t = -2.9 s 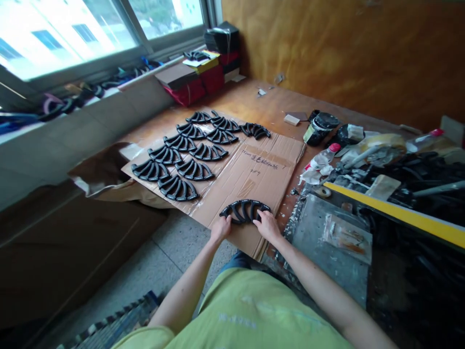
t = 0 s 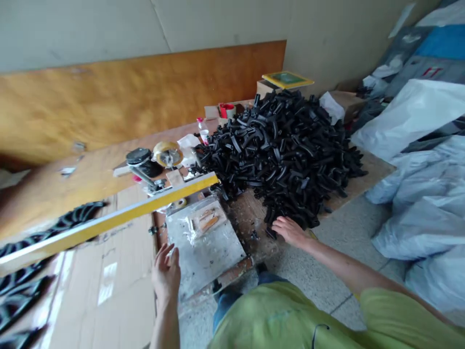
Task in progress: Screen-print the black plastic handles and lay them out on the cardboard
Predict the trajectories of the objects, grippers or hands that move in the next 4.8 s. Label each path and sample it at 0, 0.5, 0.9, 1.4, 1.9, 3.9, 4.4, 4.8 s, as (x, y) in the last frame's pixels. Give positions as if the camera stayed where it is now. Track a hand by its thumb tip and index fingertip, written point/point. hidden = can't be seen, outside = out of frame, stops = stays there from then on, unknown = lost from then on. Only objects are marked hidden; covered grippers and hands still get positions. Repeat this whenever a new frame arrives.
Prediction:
yellow-edged screen printing frame: (131, 208) (166, 194) (189, 207) (210, 238) (210, 237) (184, 198) (190, 192) (197, 204)
small wooden squeegee: (175, 179) (175, 179) (175, 179) (185, 202) (190, 228) (168, 183) stops
black plastic handle: (272, 232) (197, 221) hidden hidden hidden hidden hidden hidden
black plastic handle: hidden hidden hidden hidden hidden (241, 207) (190, 224) (186, 227)
left hand: (176, 248)/(175, 244) (84, 234)/(97, 231) (102, 245)/(116, 237) (167, 260)/(165, 251) (168, 260)/(169, 252) unknown
right hand: (278, 232)/(273, 233) (203, 223)/(201, 223) (211, 219)/(205, 212) (189, 204)/(187, 201) (201, 224)/(198, 229) (257, 208)/(249, 202) (210, 218)/(204, 218) (205, 218)/(211, 217)

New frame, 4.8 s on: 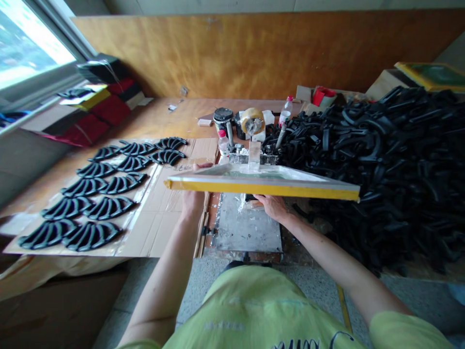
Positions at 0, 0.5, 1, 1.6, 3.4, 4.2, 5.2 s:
yellow-edged screen printing frame: (258, 180) (253, 214) (254, 213) (258, 200) (255, 206) (251, 214) (256, 166)
small wooden squeegee: (255, 153) (253, 171) (254, 191) (254, 157) (254, 157) (252, 192) (255, 151)
black plastic handle: (251, 198) hidden hidden hidden (179, 232) stops
left hand: (196, 168)/(210, 169) (222, 212)/(219, 204) (221, 213)/(221, 207) (195, 181)/(214, 181) (203, 188)/(217, 190) (221, 214)/(220, 207) (227, 192)/(234, 194)
right hand: (261, 197)/(265, 198) (254, 174)/(251, 168) (256, 195)/(254, 197) (279, 160)/(279, 154) (289, 181)/(283, 175) (257, 196)/(254, 197) (255, 202)/(255, 199)

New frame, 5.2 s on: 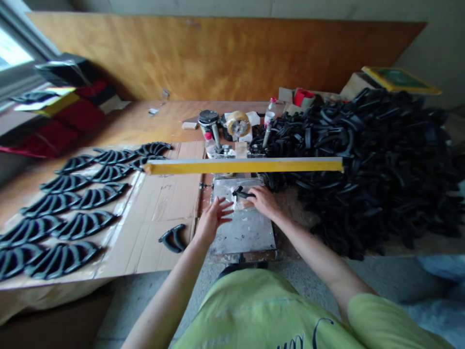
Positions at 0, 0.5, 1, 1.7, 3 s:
yellow-edged screen printing frame: (243, 165) (243, 165) (243, 165) (245, 203) (244, 216)
small wooden squeegee: (241, 150) (241, 150) (241, 150) (241, 150) (240, 164)
black plastic handle: (242, 193) (155, 258) (170, 249) (169, 236) (169, 236)
black plastic handle: hidden (324, 212) (272, 195) hidden hidden
left hand: (218, 195)/(225, 196) (163, 255)/(166, 259) (178, 222)/(178, 230) (185, 194)/(202, 191) (204, 211)/(208, 204)
right hand: (246, 202)/(246, 199) (323, 217)/(319, 213) (271, 197)/(268, 198) unknown

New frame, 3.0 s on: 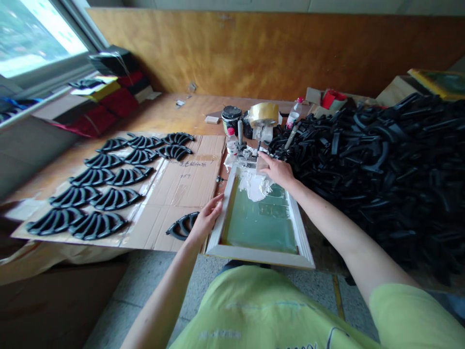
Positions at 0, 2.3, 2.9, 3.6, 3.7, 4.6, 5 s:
yellow-edged screen printing frame: (260, 215) (268, 165) (266, 199) (259, 213) (260, 214) (277, 172) (284, 161)
small wooden squeegee: (262, 163) (268, 152) (268, 152) (259, 196) (262, 192) (264, 148) (264, 148)
black plastic handle: hidden (265, 195) hidden hidden hidden (263, 195) (239, 208)
left hand: (222, 204)/(224, 197) (182, 216)/(186, 222) (211, 180)/(224, 183) (228, 214)/(225, 206) (227, 213)/(225, 205) (213, 158)/(224, 159) (235, 211)/(243, 215)
right hand: (264, 170)/(262, 154) (268, 200)/(266, 197) (300, 180)/(295, 172) (265, 198)/(261, 200) (264, 196)/(261, 199) (284, 184)/(285, 182) (250, 212)/(249, 210)

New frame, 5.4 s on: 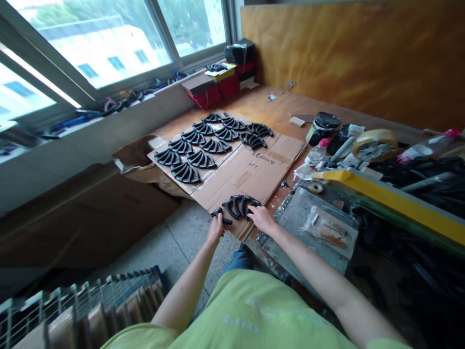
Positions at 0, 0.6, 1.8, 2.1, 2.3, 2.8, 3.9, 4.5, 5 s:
yellow-edged screen printing frame: (400, 202) (400, 202) (400, 202) (400, 202) (400, 202) (400, 202) (329, 236) (310, 243) (311, 242)
small wooden squeegee: (380, 185) (380, 185) (380, 185) (380, 185) (380, 185) (380, 185) (380, 185) (359, 215) (353, 229)
bunch of black plastic handles: hidden (228, 192) (237, 157) (239, 142) (239, 140) (247, 151) stops
left hand: (221, 212)/(226, 223) (232, 208)/(231, 204) (246, 182)/(247, 174) (247, 163)/(246, 156) (246, 158)/(241, 152) (248, 191)/(243, 183) (305, 190)/(307, 196) (291, 221)/(288, 209) (290, 220)/(287, 209)
right hand: (249, 215)/(249, 211) (240, 209)/(239, 201) (242, 182)/(243, 178) (246, 175)/(247, 172) (250, 187)/(252, 181) (372, 280)/(371, 273) (399, 237)/(391, 224) (344, 213)/(342, 211) (339, 232)/(331, 232)

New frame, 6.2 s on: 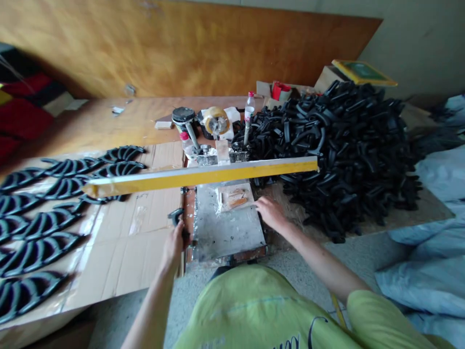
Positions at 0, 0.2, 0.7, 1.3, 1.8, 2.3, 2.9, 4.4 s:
yellow-edged screen printing frame: (218, 174) (218, 174) (229, 167) (233, 213) (233, 214) (234, 214) (235, 166) (234, 207)
small wooden squeegee: (222, 150) (222, 150) (222, 150) (222, 150) (218, 199) (212, 189) (209, 158) (209, 158)
black plastic handle: (177, 219) (160, 238) (157, 239) (150, 242) (150, 242) (150, 242) (150, 242) hidden
black plastic handle: hidden (293, 193) (234, 197) hidden hidden hidden (229, 198) (140, 254)
left hand: (184, 222)/(189, 233) (166, 236)/(166, 249) (161, 188)/(171, 188) (177, 217)/(187, 211) (197, 223)/(195, 215) (195, 222)/(193, 214) (178, 187)/(192, 185) (166, 204)/(185, 200)
right hand: (257, 212)/(253, 209) (294, 201)/(290, 199) (242, 190)/(244, 191) (260, 170)/(260, 163) (234, 195)/(230, 199) (226, 190)/(221, 184) (239, 199)/(237, 194) (260, 176)/(258, 178)

